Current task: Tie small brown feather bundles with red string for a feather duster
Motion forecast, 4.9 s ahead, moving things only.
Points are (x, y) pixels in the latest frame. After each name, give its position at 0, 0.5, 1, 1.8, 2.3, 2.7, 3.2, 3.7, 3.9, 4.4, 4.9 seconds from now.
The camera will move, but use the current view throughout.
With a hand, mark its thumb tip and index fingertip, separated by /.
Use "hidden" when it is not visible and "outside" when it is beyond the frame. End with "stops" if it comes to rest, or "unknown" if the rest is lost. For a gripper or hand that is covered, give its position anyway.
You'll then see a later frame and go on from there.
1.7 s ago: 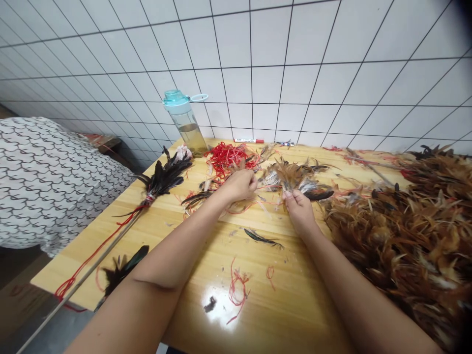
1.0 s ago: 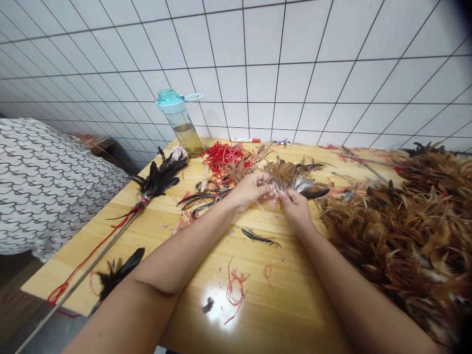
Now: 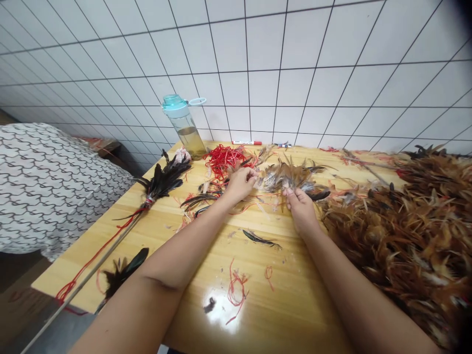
left hand: (255, 178)/(257, 178) (256, 183)/(256, 186) (286, 186)/(284, 185) (288, 190)/(279, 188) (264, 179)/(261, 181) (266, 191)/(265, 191) (254, 179)/(260, 180) (263, 191)/(264, 192) (261, 190)/(261, 192) (287, 184)/(277, 188) (290, 188)/(281, 192)
right hand: (286, 188)/(284, 196) (289, 187)/(286, 195) (288, 188)/(286, 196) (282, 191)/(284, 200) (285, 189)/(282, 194) (287, 188)/(285, 194) (286, 189)/(283, 195) (286, 188)/(283, 195) (286, 189)/(283, 196) (284, 190)/(281, 196) (286, 192)/(290, 203)

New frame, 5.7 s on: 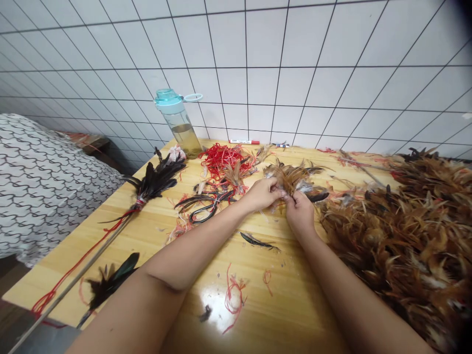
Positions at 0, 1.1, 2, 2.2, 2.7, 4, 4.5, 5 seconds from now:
small brown feather bundle: (288, 181) (289, 182) (285, 179) (285, 180) (282, 179) (273, 175) (275, 176) (280, 177)
left hand: (284, 193)/(279, 194) (288, 196)/(280, 193) (288, 193)/(280, 190) (290, 196)/(282, 193) (289, 198)/(284, 199) (279, 183)/(272, 187) (281, 185)/(274, 190) (294, 195)/(286, 193)
right hand: (286, 195)/(290, 204) (282, 197)/(277, 197) (279, 195)/(280, 201) (279, 196)/(277, 201) (279, 197)/(281, 206) (282, 192)/(281, 195) (285, 191)/(280, 196) (294, 186)/(288, 196)

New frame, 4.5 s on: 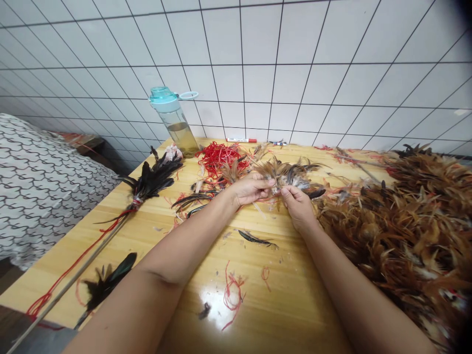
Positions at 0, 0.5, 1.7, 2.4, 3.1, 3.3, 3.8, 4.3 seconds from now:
small brown feather bundle: (272, 173) (277, 174) (272, 173) (276, 179) (272, 169) (276, 174) (255, 198) (244, 189)
left hand: (277, 183)/(270, 187) (291, 192)/(283, 190) (281, 184)/(271, 188) (286, 199)/(283, 193) (282, 185)/(271, 189) (280, 194)/(272, 199) (261, 215)/(264, 215) (263, 209)/(255, 208)
right hand: (281, 188)/(277, 194) (291, 183)/(285, 193) (281, 190)/(277, 190) (275, 196)/(278, 202) (280, 190)/(276, 189) (278, 193)/(276, 196) (279, 192)/(277, 196) (255, 209)/(254, 210)

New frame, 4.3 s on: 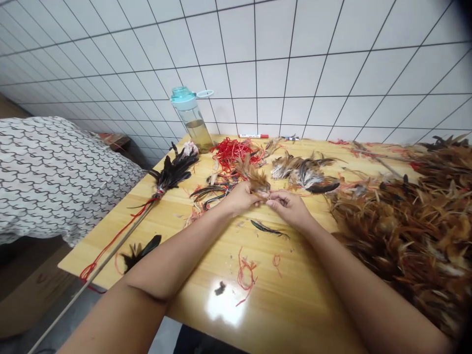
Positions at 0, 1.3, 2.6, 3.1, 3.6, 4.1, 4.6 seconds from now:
small brown feather bundle: (257, 181) (257, 178) (258, 182) (268, 185) (292, 172) stops
left hand: (275, 199)/(267, 199) (271, 194)/(268, 197) (272, 196)/(267, 199) (276, 201)/(272, 199) (279, 197)/(274, 193) (282, 200)/(274, 205) (282, 198)/(276, 204)
right hand: (267, 201)/(266, 202) (266, 201)/(267, 206) (265, 200)/(267, 208) (264, 202)/(268, 208) (279, 189)/(285, 194) (277, 191)/(277, 194) (279, 188)/(279, 193)

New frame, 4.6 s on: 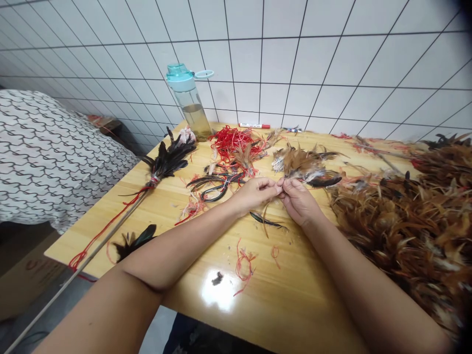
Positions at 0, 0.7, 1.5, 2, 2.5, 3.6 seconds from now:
small brown feather bundle: (293, 165) (294, 165) (288, 167) (281, 169) stops
left hand: (285, 190)/(278, 196) (279, 194)/(273, 194) (278, 186)/(272, 190) (272, 189)/(269, 194) (280, 189)/(272, 187) (275, 187)/(273, 186)
right hand: (282, 180)/(281, 185) (285, 177)/(285, 182) (278, 181)/(279, 190) (275, 184)/(280, 197) (274, 185)/(276, 196) (280, 182)/(282, 193)

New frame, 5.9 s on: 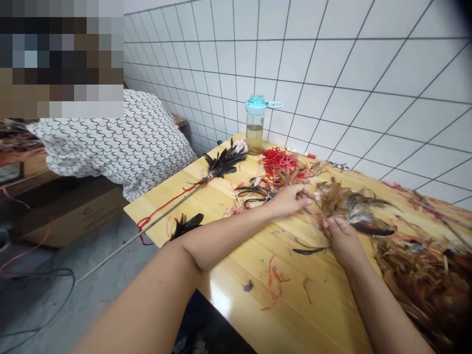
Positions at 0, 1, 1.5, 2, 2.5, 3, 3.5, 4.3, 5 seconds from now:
small brown feather bundle: (331, 201) (335, 204) (312, 198) (288, 191) (265, 185) (282, 183) (276, 187) (264, 201) (284, 186)
left hand: (313, 204)/(314, 201) (248, 204)/(248, 200) (249, 180)/(248, 184) (252, 184)/(250, 188) (248, 179)/(248, 183) (250, 186)/(248, 192) (257, 202)/(262, 204) (256, 196)/(262, 191) (254, 189)/(256, 193)

